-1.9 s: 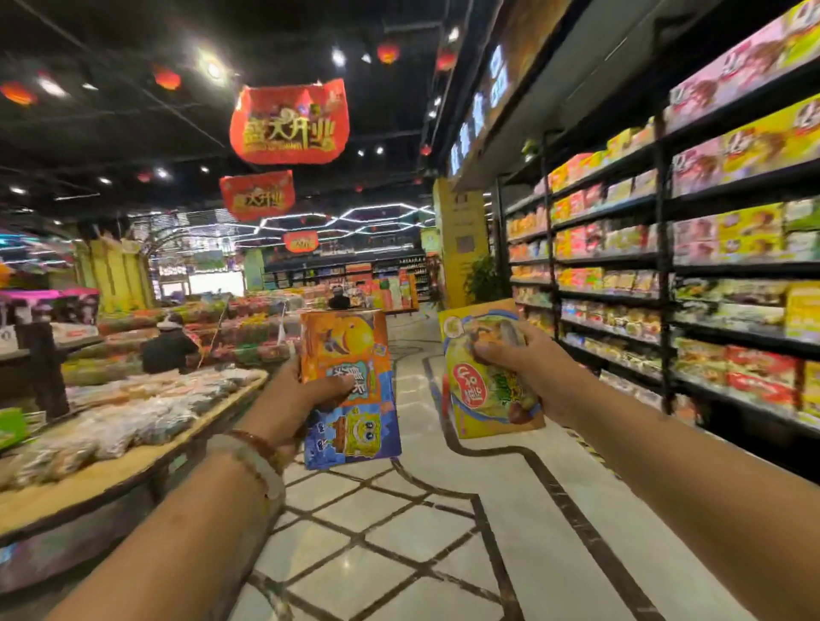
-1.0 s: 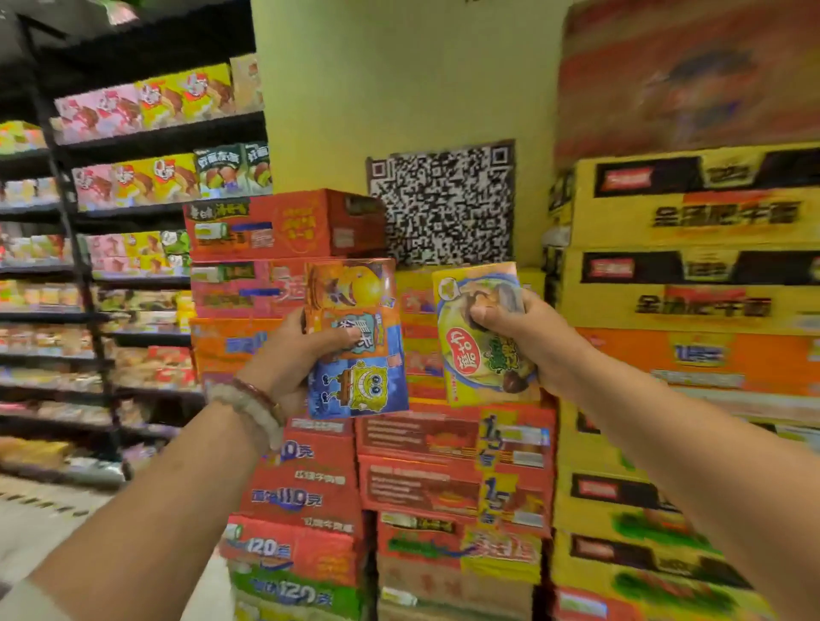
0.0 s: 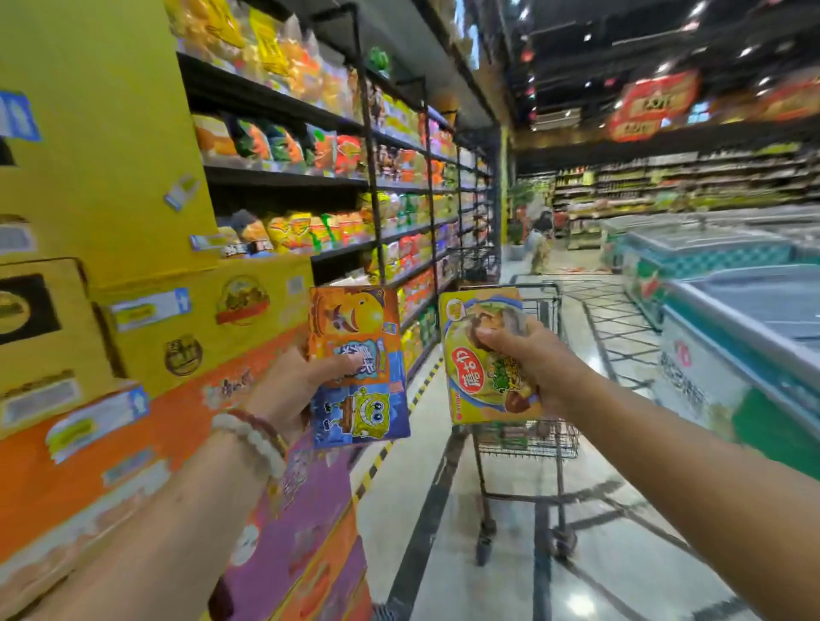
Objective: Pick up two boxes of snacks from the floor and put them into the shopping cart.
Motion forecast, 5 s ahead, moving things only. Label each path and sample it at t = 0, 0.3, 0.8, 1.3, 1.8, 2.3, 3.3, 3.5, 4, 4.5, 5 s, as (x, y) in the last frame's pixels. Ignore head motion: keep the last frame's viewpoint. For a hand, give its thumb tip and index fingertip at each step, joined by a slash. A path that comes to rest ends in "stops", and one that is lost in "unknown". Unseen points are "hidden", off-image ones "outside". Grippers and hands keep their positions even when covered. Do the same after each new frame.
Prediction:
orange and blue SpongeBob snack box: (359, 366) (449, 322) (470, 297) (485, 310) (495, 344) (494, 367) (487, 375) (485, 377) (483, 376) (487, 363) (487, 363)
yellow chocolate mushroom snack box: (489, 355) (540, 311) (527, 288) (540, 301) (536, 330) (523, 370) (510, 384) (509, 383) (508, 380) (507, 362) hidden
left hand: (364, 358)/(360, 349) (456, 315)/(444, 307) (476, 298)/(467, 292) (490, 313)/(485, 309) (498, 348)/(494, 347) (495, 369)/(484, 370) (492, 377)/(487, 381) (491, 379)/(486, 382) (494, 379)/(484, 382) (490, 340)/(487, 338) (474, 255)/(476, 250)
right hand: (471, 332)/(475, 316) (526, 294)/(523, 286) (528, 286)/(527, 280) (541, 300)/(540, 297) (531, 330)/(530, 331) (518, 366)/(519, 370) (506, 377)/(516, 378) (505, 376)/(515, 376) (503, 372)/(515, 375) (507, 347)/(509, 345) (501, 257)/(498, 251)

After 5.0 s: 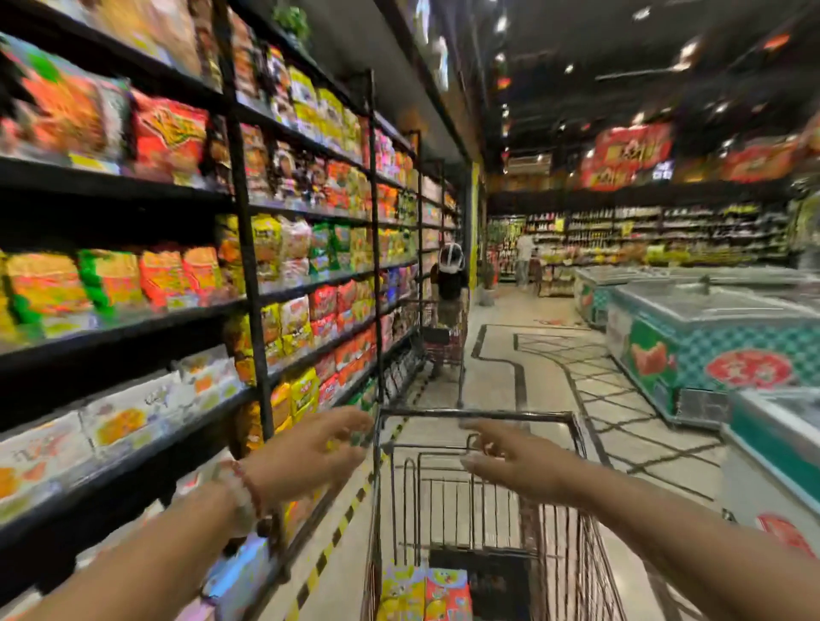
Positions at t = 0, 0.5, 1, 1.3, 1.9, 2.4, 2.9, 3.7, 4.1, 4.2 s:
left hand: (367, 442)/(379, 413) (284, 502)/(301, 412) unknown
right hand: (459, 452)/(452, 413) (421, 438)/(394, 383) unknown

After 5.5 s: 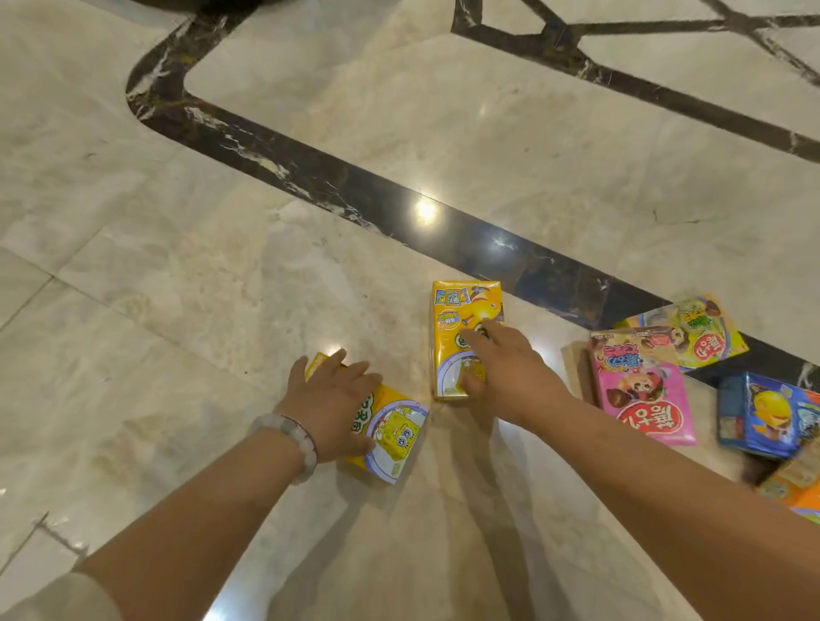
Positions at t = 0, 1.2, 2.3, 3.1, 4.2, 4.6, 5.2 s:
yellow SpongeBob snack box: (468, 339) (447, 399) outside hidden hidden hidden hidden
left hand: (374, 435)/(380, 362) (368, 390)/(335, 386) unknown
right hand: (462, 365)/(459, 319) (431, 405)/(467, 367) unknown

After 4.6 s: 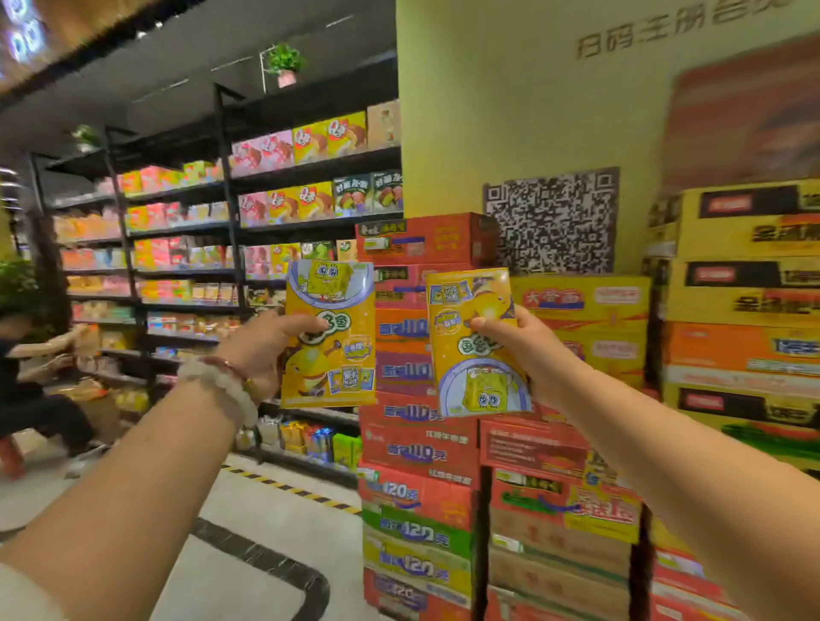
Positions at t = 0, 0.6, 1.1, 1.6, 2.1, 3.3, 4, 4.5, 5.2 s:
yellow SpongeBob snack box: (329, 334) (808, 345) outside outside outside outside hidden hidden hidden
yellow SpongeBob snack box: (478, 342) outside outside hidden hidden hidden hidden hidden hidden
left hand: (342, 322)/(349, 315) outside outside outside unknown
right hand: (479, 318)/(484, 308) outside outside unknown

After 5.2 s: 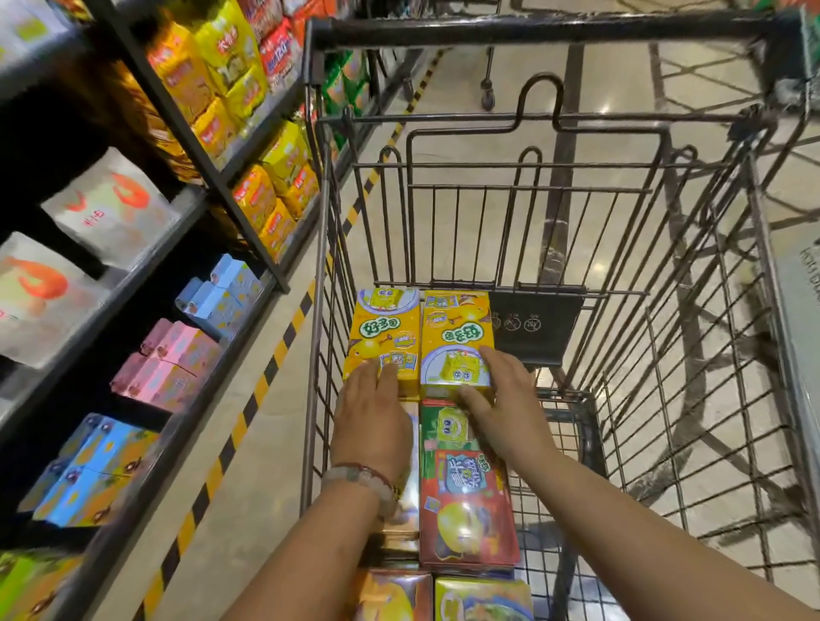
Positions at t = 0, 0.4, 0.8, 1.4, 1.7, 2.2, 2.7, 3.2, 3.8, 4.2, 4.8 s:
left hand: (395, 393)/(388, 345) (399, 394)/(393, 338) (367, 302)/(380, 210) unknown
right hand: (461, 382)/(478, 339) (470, 394)/(479, 346) (553, 320)/(546, 260) unknown

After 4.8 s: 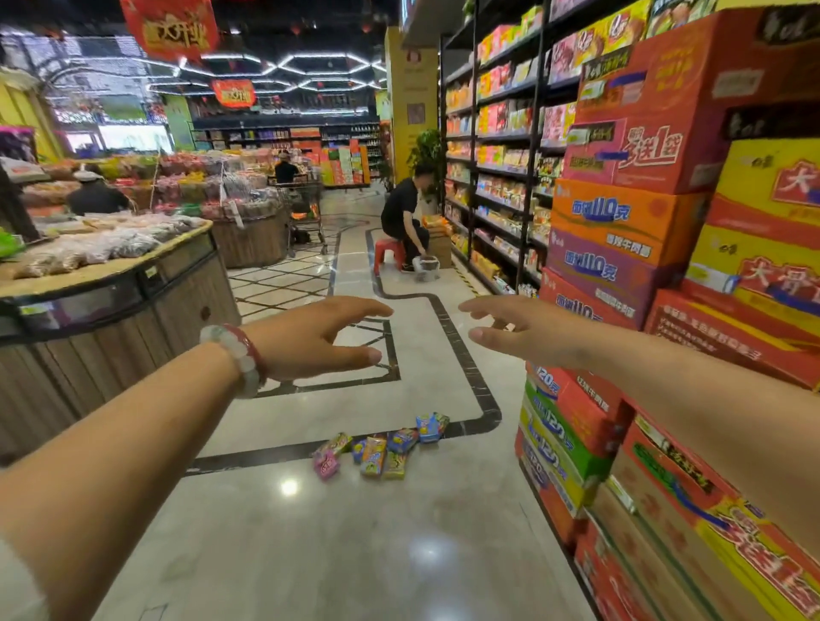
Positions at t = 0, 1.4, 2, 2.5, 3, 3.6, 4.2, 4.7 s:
red and dark blue SpongeBob snack box: (402, 440) (402, 440) (402, 440) (402, 440) (402, 440) (401, 436) (394, 391) (388, 269)
light blue SpongeBob snack box: (428, 429) (428, 429) (428, 429) (428, 429) (426, 427) (426, 430) (421, 394) (424, 275)
left hand: (388, 344)/(401, 300) (389, 279)/(391, 268) (392, 330)/(391, 320) (400, 400)/(394, 395) (399, 423)/(394, 422) (403, 428)/(399, 429) (394, 385)/(395, 384) (390, 266)/(390, 266)
right hand: (467, 322)/(454, 296) (419, 273)/(416, 268) (417, 330)/(416, 327) (420, 404)/(420, 401) (423, 419)/(429, 413) (421, 426)/(425, 423) (417, 383)/(422, 387) (421, 265)/(424, 268)

